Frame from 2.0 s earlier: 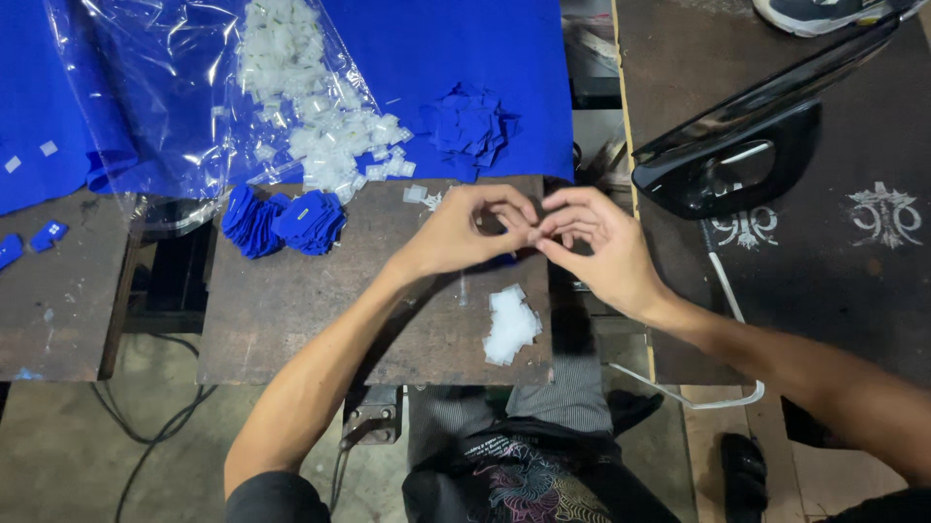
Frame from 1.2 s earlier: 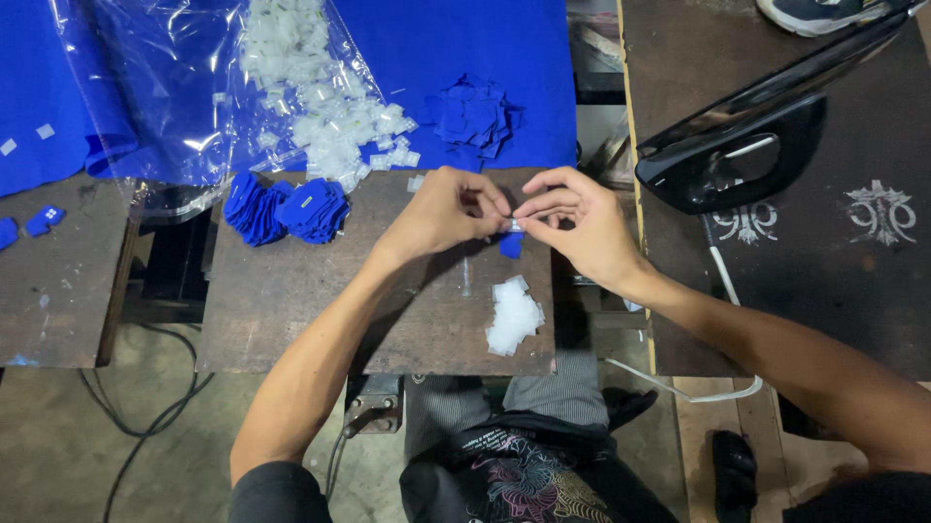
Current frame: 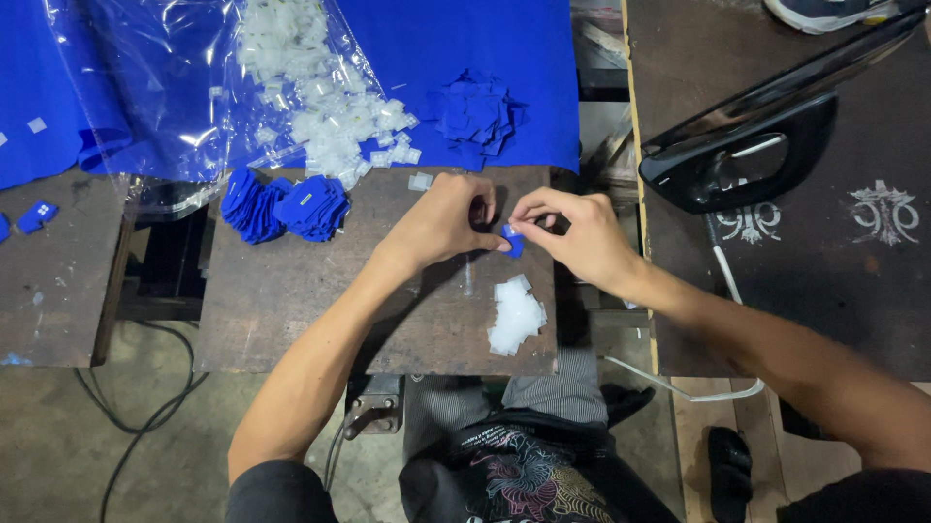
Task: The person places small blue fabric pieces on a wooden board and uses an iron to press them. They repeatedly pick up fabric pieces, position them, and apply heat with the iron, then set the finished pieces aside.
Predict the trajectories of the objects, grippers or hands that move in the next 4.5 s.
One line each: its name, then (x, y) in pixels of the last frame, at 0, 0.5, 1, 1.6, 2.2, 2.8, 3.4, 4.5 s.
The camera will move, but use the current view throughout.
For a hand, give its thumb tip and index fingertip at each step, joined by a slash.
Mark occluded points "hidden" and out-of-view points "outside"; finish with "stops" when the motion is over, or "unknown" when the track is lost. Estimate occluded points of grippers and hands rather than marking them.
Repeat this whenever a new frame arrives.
right hand: (512, 226)/(513, 218) (514, 230)/(504, 213) (515, 237)/(496, 211) (514, 238)/(498, 211) (513, 237)/(497, 207) (511, 238)/(498, 206) (517, 237)/(500, 203) (564, 241)/(538, 201)

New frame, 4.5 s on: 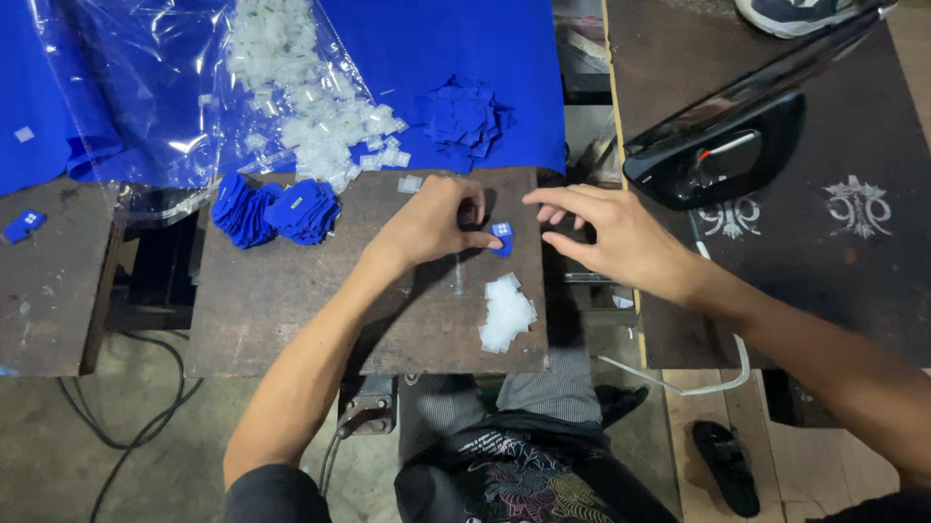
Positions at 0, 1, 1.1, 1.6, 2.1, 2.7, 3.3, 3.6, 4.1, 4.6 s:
black clothes iron: (732, 121) (732, 121) (732, 121) (732, 121) (732, 121) (732, 121) (732, 121) (730, 132) (681, 127) (616, 221)
left hand: (495, 247)/(478, 225) (488, 246)/(478, 223) (488, 246)/(478, 223) (488, 246)/(479, 223) (487, 245)/(478, 223) (488, 247)/(477, 222) (498, 271)/(467, 219) (478, 286)/(471, 223) (470, 291)/(445, 199) (470, 290)/(442, 199)
right hand: (551, 237)/(525, 198) (512, 246)/(505, 224) (513, 247)/(505, 225) (512, 246)/(504, 224) (514, 247)/(506, 227) (515, 244)/(506, 195) (736, 153)/(806, 147) (745, 154)/(749, 161) (711, 118)/(737, 77) (614, 218)/(593, 172)

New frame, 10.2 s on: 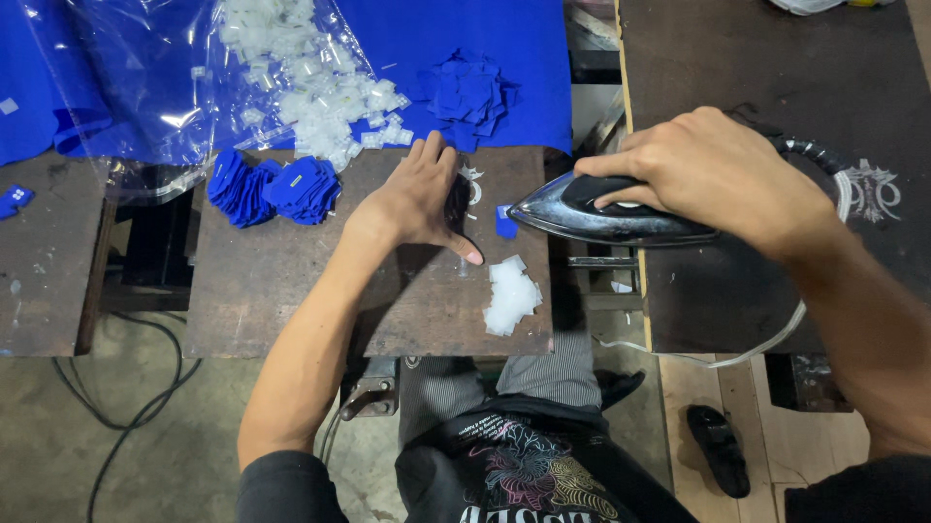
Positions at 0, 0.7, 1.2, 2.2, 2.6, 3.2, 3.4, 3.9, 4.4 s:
black clothes iron: (618, 209) (618, 207) (616, 208) (743, 74) (736, 87) (743, 103) stops
left hand: (473, 274)/(446, 177) (472, 274)/(447, 176) (472, 275)/(449, 172) (480, 267)/(446, 181) (512, 248)/(492, 196) (502, 248)/(487, 204) (498, 242)/(486, 206) (497, 230)/(497, 225) (496, 240)/(504, 233)
right hand: (608, 206)/(580, 166) (616, 203)/(582, 165) (610, 203)/(575, 167) (790, 39)/(833, 57) (777, 69)/(805, 83) (776, 109)/(790, 118) (812, 107)/(855, 86) (567, 206)/(560, 183) (561, 219)/(551, 203)

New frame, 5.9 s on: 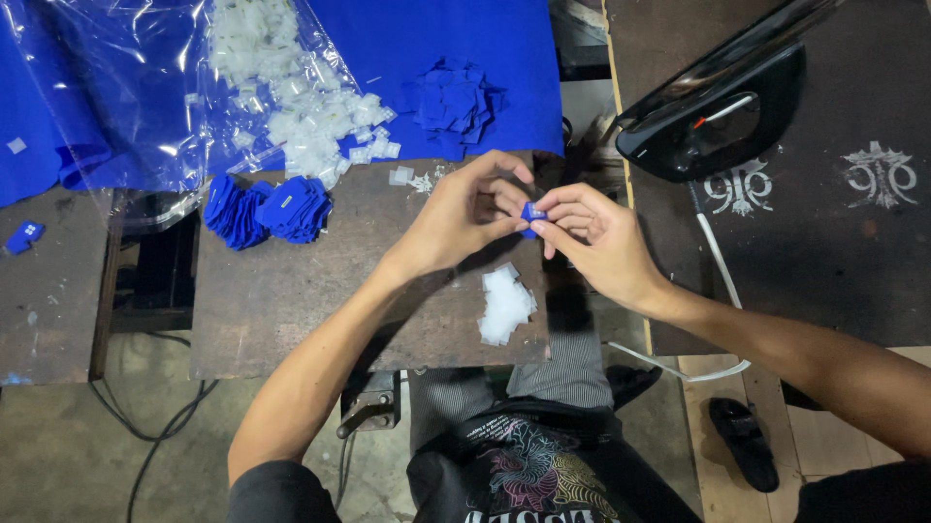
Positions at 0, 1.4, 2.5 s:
small blue fabric piece: (532, 219) (513, 208) (369, 218)
small clear transfer label film: (537, 214) (552, 193) hidden
left hand: (528, 228)/(535, 176) (504, 220)/(512, 167) (364, 207)/(369, 203)
right hand: (535, 227)/(537, 204) (554, 199)/(553, 189) (538, 249)/(526, 262)

